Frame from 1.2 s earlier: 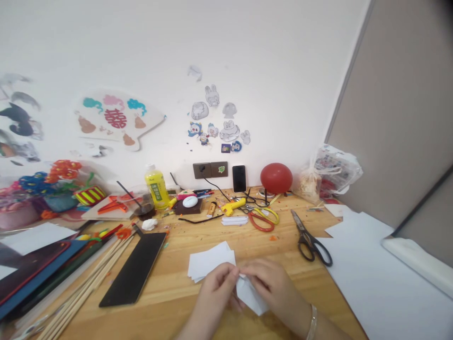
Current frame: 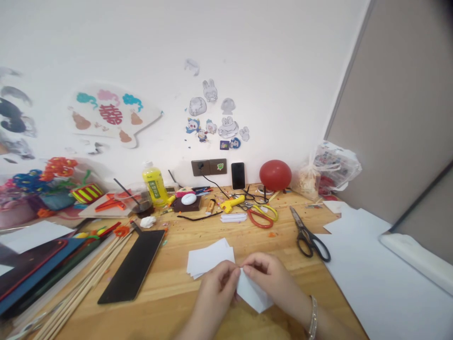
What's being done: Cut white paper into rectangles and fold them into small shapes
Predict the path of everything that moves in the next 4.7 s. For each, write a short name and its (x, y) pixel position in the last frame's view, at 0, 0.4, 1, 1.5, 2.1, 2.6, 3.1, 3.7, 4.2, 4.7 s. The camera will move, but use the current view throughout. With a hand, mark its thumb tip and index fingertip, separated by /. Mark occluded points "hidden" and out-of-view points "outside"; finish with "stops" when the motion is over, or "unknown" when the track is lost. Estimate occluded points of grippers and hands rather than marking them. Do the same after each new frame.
folded white paper: (253, 293) (253, 291) (253, 288) (254, 301) (254, 293) (250, 290) (250, 290) (249, 277) (248, 273) (248, 272)
left hand: (243, 268)/(242, 284) (241, 266)/(239, 285) (242, 269)/(238, 289) (241, 273)/(240, 291) (239, 268)/(236, 285) (230, 275)/(231, 286) (235, 300)/(234, 304) (241, 291)/(238, 299) (238, 284)/(240, 293) (236, 280)/(239, 290)
right hand: (243, 268)/(241, 274) (244, 267)/(240, 275) (245, 278)/(239, 271) (244, 274)/(238, 269) (246, 269)/(243, 256) (264, 260)/(267, 268) (263, 310)/(271, 303) (259, 282)/(268, 286) (261, 272)/(262, 281) (264, 274)/(264, 280)

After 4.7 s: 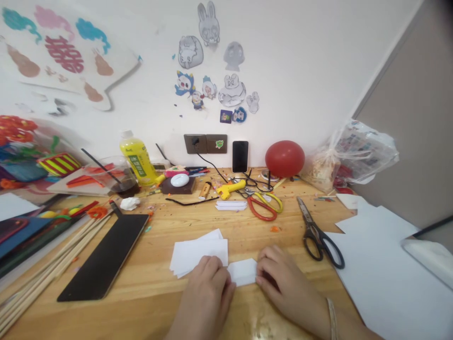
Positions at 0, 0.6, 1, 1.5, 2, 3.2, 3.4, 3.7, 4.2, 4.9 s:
folded white paper: (243, 272) (243, 272) (243, 270) (245, 272) (246, 272) (249, 290) (250, 289) (249, 290) (246, 287) (245, 284)
left hand: (228, 280)/(231, 292) (221, 281)/(227, 280) (222, 285)/(246, 289) (227, 298)/(237, 288) (227, 294)/(237, 290) (242, 303)/(245, 294) (236, 300)/(243, 291) (239, 292)/(244, 296) (234, 293)/(241, 297) (228, 288)/(232, 297)
right hand: (261, 275)/(261, 283) (263, 274)/(261, 274) (254, 278)/(242, 287) (267, 282)/(248, 285) (273, 280)/(258, 283) (260, 292)/(254, 289) (262, 292)/(261, 294) (260, 295)/(264, 297) (262, 288)/(259, 295) (265, 284)/(262, 291)

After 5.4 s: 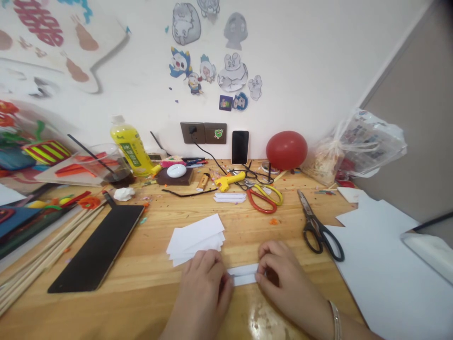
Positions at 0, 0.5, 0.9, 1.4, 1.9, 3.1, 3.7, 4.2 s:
folded white paper: (243, 275) (244, 272) (242, 274) (242, 275) (243, 276) (245, 296) (239, 280) (238, 276)
left hand: (226, 276)/(228, 286) (232, 276)/(249, 276) (221, 297)/(247, 282) (205, 308)/(234, 285) (240, 289)/(244, 289) (254, 331)/(249, 301) (224, 289)/(226, 300) (220, 285)/(223, 293)
right hand: (265, 273)/(264, 280) (264, 274)/(263, 274) (266, 274)/(264, 271) (269, 273)/(262, 269) (253, 277)/(251, 282) (257, 286)/(248, 282) (255, 283)/(256, 288) (254, 278)/(256, 285)

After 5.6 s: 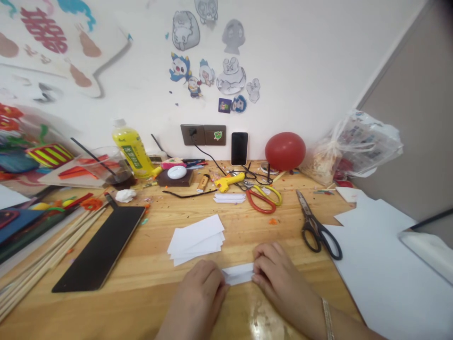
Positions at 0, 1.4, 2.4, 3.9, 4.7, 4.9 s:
folded white paper: (239, 274) (241, 272) (236, 274) (240, 286) (240, 279) (241, 280)
left hand: (221, 279)/(225, 291) (228, 277)/(236, 283) (223, 296)/(236, 291) (223, 290)/(223, 289) (222, 278)/(220, 292) (222, 276)/(217, 295)
right hand: (259, 273)/(258, 281) (245, 278)/(239, 281) (258, 286)/(240, 284) (253, 287)/(257, 285) (256, 275)/(256, 284) (257, 275)/(256, 283)

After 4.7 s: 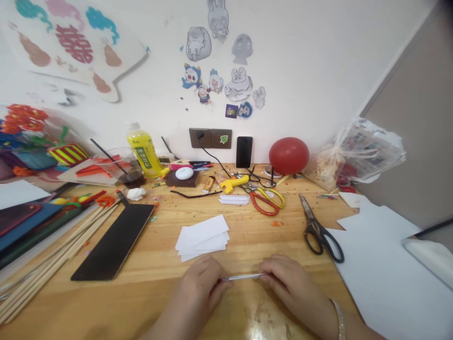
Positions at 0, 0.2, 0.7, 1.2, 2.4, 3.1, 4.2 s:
folded white paper: (244, 277) (245, 277) (247, 278) (249, 284) (242, 278) (253, 309) (251, 278)
left hand: (226, 274)/(225, 288) (227, 272)/(222, 290) (230, 282)/(227, 285) (228, 287)/(233, 297) (232, 291)/(226, 315) (242, 304)/(235, 326) (236, 287)/(231, 297)
right hand: (259, 273)/(259, 282) (260, 273)/(259, 281) (269, 273)/(263, 279) (270, 282)/(261, 283) (270, 261)/(273, 275) (256, 312)/(262, 324) (274, 278)/(270, 289)

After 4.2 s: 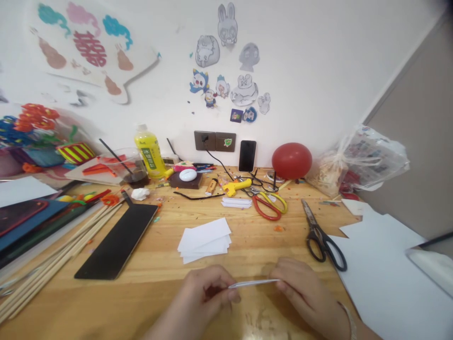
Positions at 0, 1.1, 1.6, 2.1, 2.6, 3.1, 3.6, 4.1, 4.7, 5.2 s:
folded white paper: (253, 282) (255, 282) (276, 227) (288, 230) stops
white paper rectangle: (205, 235) (205, 235) (211, 230) (212, 234) (260, 292) (252, 293) (247, 283) (246, 286) (252, 284) (252, 284)
left hand: (238, 291)/(233, 302) (228, 281)/(224, 296) (208, 250)/(210, 238) (201, 248)/(205, 243) (235, 294)/(245, 295) (237, 305)/(243, 308) unknown
right hand: (277, 283)/(272, 295) (284, 282)/(267, 278) (293, 241)/(281, 224) (307, 230)/(299, 225) (272, 292)/(264, 289) (262, 317)/(271, 303) (265, 289)/(257, 290) (262, 285)/(253, 286) (263, 295)/(258, 287) (268, 296)/(259, 285)

